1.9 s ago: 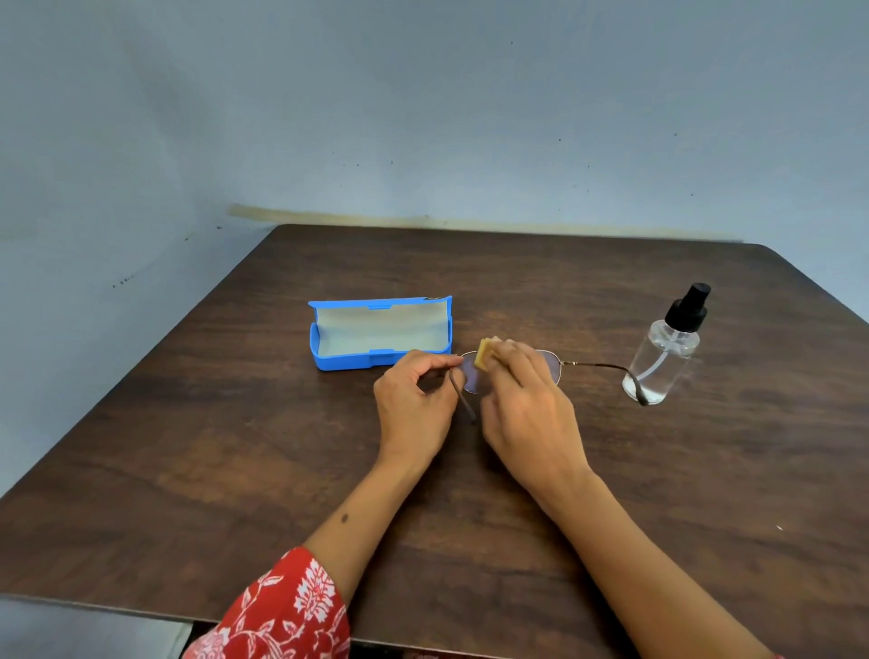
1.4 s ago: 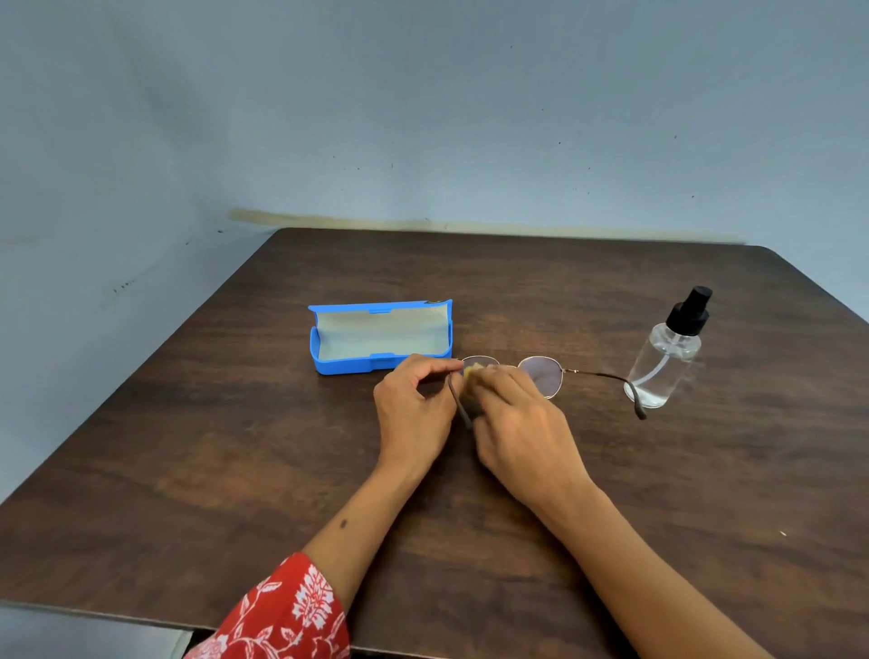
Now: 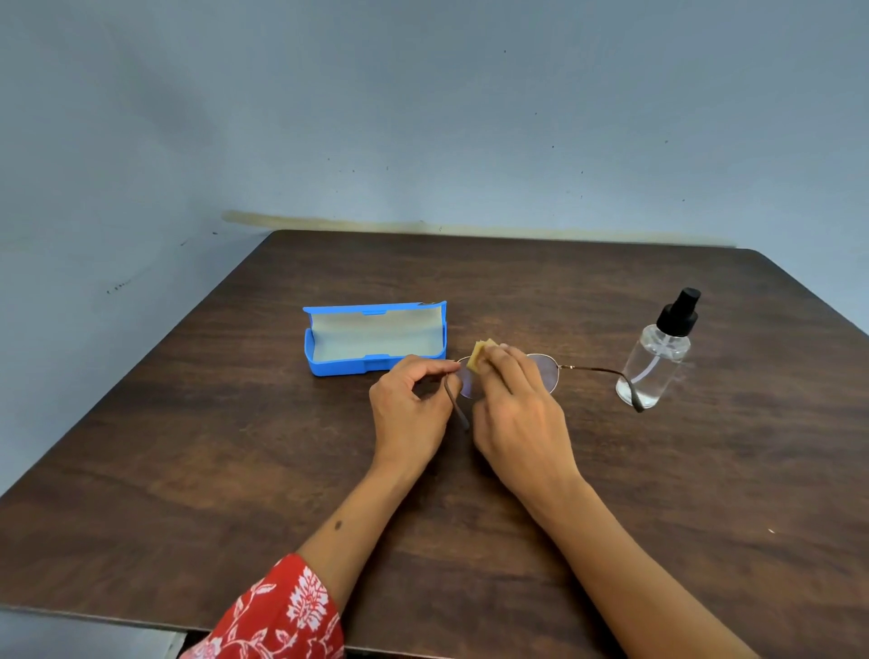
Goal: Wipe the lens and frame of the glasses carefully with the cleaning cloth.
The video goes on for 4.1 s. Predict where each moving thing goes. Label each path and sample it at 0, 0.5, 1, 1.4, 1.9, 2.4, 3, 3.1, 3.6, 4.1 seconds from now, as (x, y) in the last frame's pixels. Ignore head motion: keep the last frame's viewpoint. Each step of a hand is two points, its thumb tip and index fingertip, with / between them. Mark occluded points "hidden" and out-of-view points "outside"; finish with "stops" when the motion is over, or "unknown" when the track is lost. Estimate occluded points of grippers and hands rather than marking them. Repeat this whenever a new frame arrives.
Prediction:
wire-framed eyeglasses: (505, 365) (504, 370) (506, 369) (501, 368) (490, 361) (489, 354) stops
folded yellow cleaning cloth: (479, 355) (469, 375) (466, 385) (463, 379) (527, 362) (533, 361) (533, 362) (525, 362) (532, 361) (513, 364)
left hand: (459, 373)/(462, 358) (457, 371)/(460, 360) (459, 375)/(462, 361) (453, 374)/(459, 361) (440, 375)/(445, 360) stops
right hand: (491, 393)/(482, 363) (485, 411)/(470, 385) (483, 412)/(466, 394) (481, 415)/(459, 391) (538, 385)/(531, 360) (543, 406)/(534, 370) (537, 400)/(533, 371) (530, 401)/(526, 372) (535, 403)/(529, 375) (523, 405)/(517, 372)

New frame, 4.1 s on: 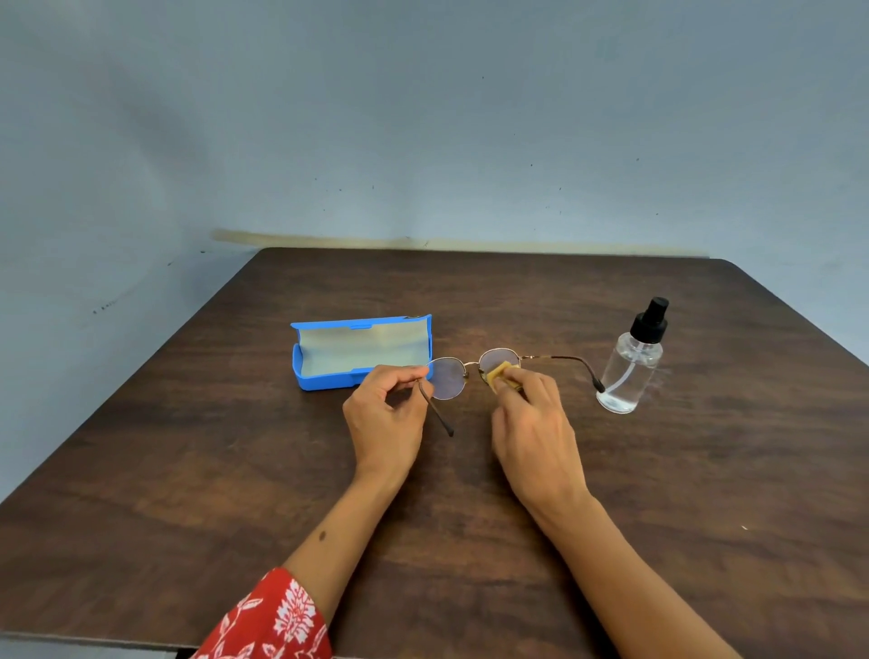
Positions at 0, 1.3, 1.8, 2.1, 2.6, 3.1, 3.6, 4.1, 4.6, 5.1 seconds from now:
wire-framed eyeglasses: (471, 365) (486, 376) (481, 374) stops
folded yellow cleaning cloth: (497, 375) (500, 369) (509, 374) (499, 379) (516, 377) (502, 379) (521, 376) (501, 380) (520, 377) (501, 380)
left hand: (423, 383)/(428, 367) (441, 393)/(441, 374) (436, 390)/(436, 372) (430, 388)/(431, 373) stops
right hand: (507, 415)/(500, 382) (514, 409)/(506, 371) (518, 415)/(510, 380) (513, 425)/(507, 390) (522, 418)/(516, 388) (514, 422)/(506, 393) (527, 411)/(519, 383) (512, 417)/(502, 388) (529, 411)/(519, 384) (512, 415)/(502, 386)

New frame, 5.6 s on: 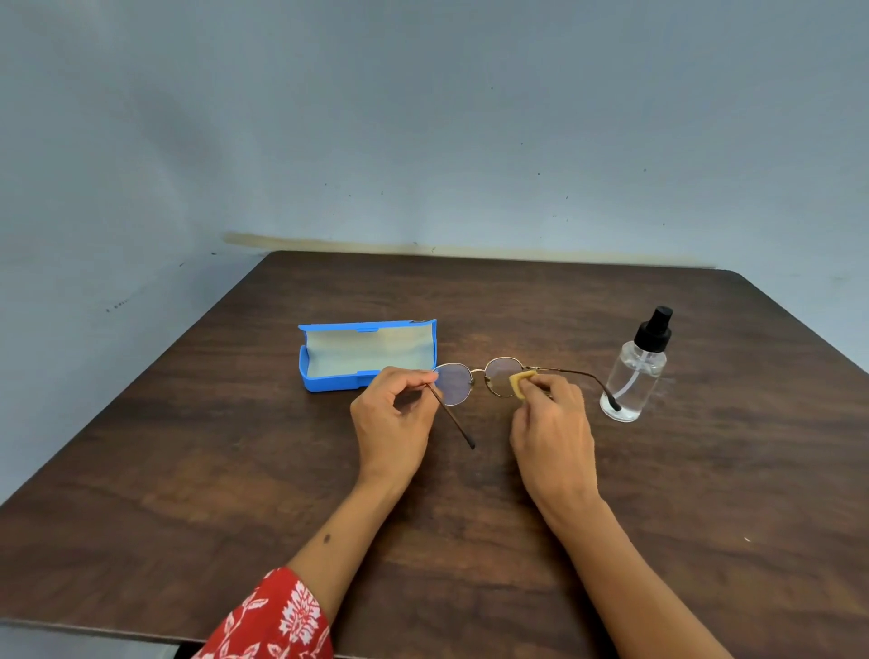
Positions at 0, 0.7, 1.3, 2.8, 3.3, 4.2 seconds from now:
wire-framed eyeglasses: (478, 374) (489, 377) (482, 374) (473, 388) (492, 390) (492, 344)
left hand: (431, 389)/(435, 373) (438, 395)/(445, 379) (435, 390)/(439, 375) (417, 377)/(419, 365) (427, 375)/(440, 376) (436, 331)/(442, 333)
right hand: (528, 414)/(520, 389) (528, 399)/(523, 372) (527, 401)/(520, 376) (526, 387)/(518, 373) (554, 377)/(536, 370) (503, 389)/(500, 371)

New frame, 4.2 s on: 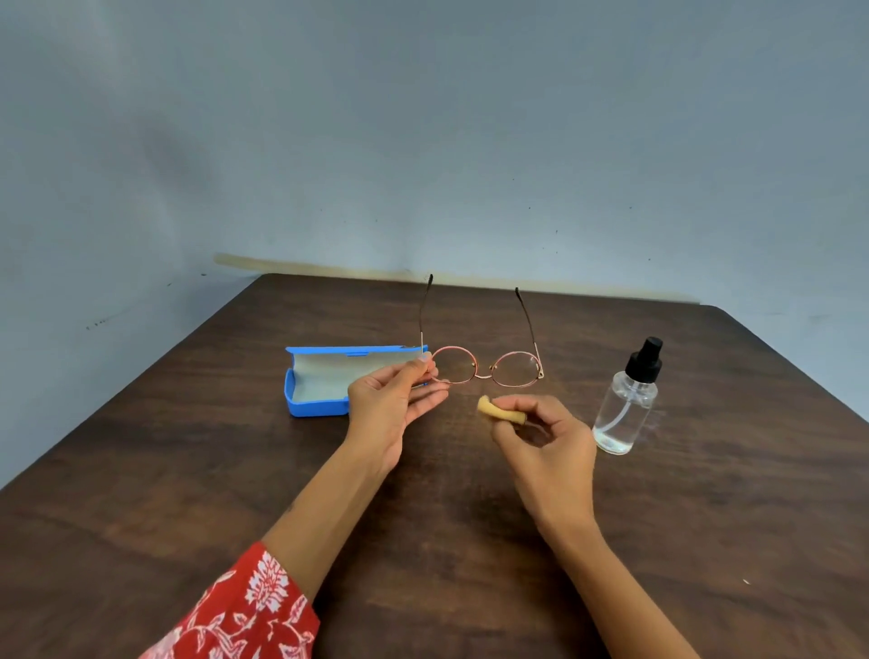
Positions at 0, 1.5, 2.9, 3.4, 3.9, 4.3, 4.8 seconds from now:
wire-framed eyeglasses: (483, 372) (472, 360) (471, 363) (468, 363) (464, 363) (461, 359) (471, 362)
folded yellow cleaning cloth: (498, 410) (435, 366) (448, 344) (427, 358) (442, 365) (448, 360) (447, 349)
left hand: (427, 358)/(433, 360) (417, 358)/(424, 361) (413, 357)/(419, 365) (412, 356)/(418, 359) (410, 357)/(415, 363) (405, 354)/(409, 358) (412, 358)/(417, 361)
right hand: (494, 419)/(491, 400) (451, 376)/(438, 360) (459, 372)/(454, 345) (443, 384)/(432, 357) (453, 385)/(446, 360) (457, 381)/(451, 358) (457, 376)/(450, 349)

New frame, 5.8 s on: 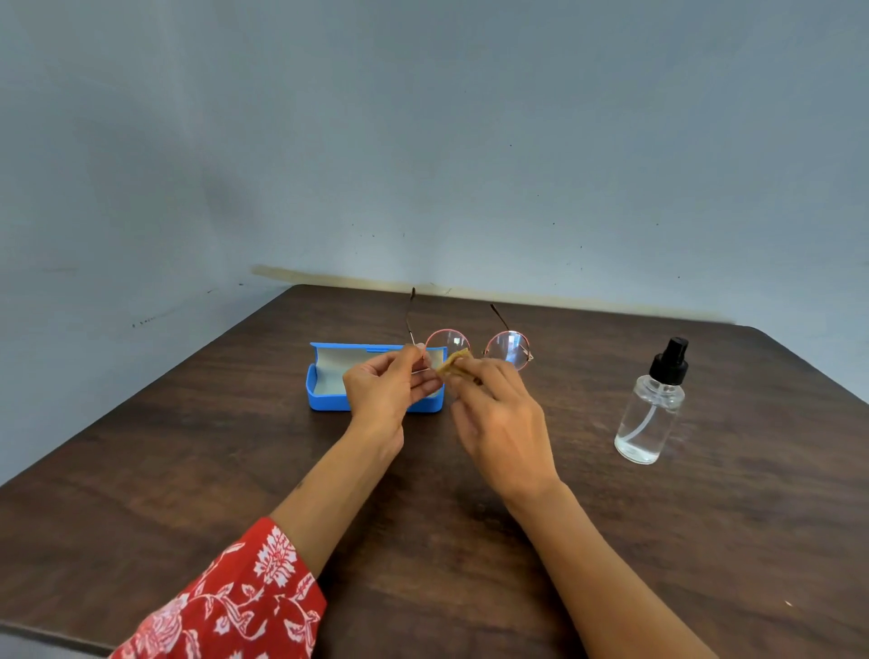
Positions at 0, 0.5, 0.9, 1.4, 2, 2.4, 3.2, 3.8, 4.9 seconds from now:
folded yellow cleaning cloth: (454, 363) (467, 350) (462, 353) (486, 347) (513, 347) (519, 342) (485, 351) (526, 346) (508, 346)
right hand: (462, 385)/(450, 369) (473, 382)/(465, 359) (469, 381)/(461, 358) (497, 375)/(491, 346) (519, 374)/(511, 338) (523, 375)/(513, 341) (496, 379)/(485, 351) (532, 372)/(523, 344) (516, 374)/(502, 342)

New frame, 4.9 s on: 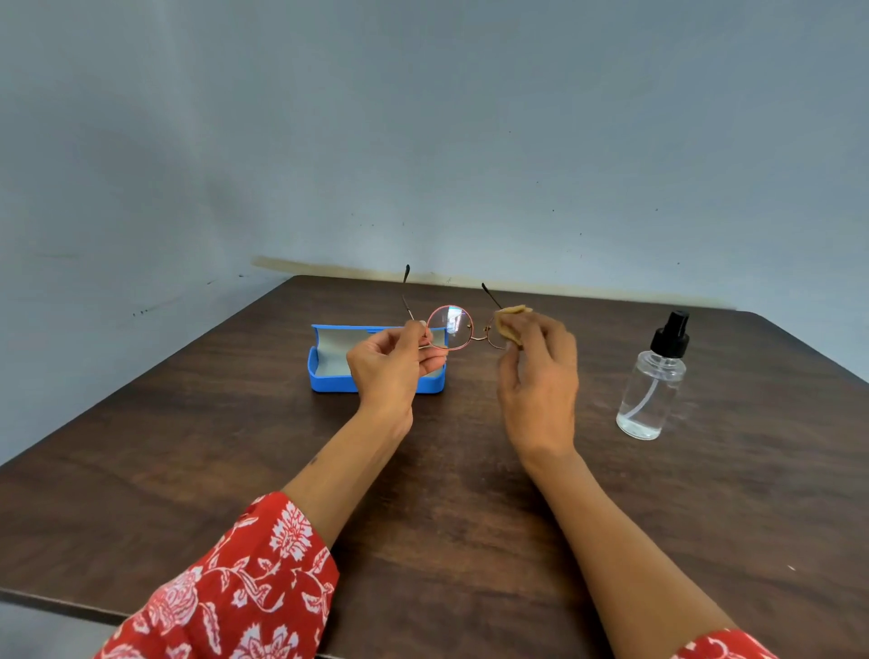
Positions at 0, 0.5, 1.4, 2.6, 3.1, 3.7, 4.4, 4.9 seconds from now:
folded yellow cleaning cloth: (509, 322) (500, 320) (536, 328) (494, 323) (501, 324) (522, 328) (471, 337) (463, 335)
right hand: (517, 350)/(503, 317) (510, 348)/(501, 318) (537, 350)/(536, 324) (504, 348)/(494, 319) (508, 349)/(500, 319) (524, 352)/(522, 324) (480, 367)/(473, 340) (473, 356)/(467, 334)

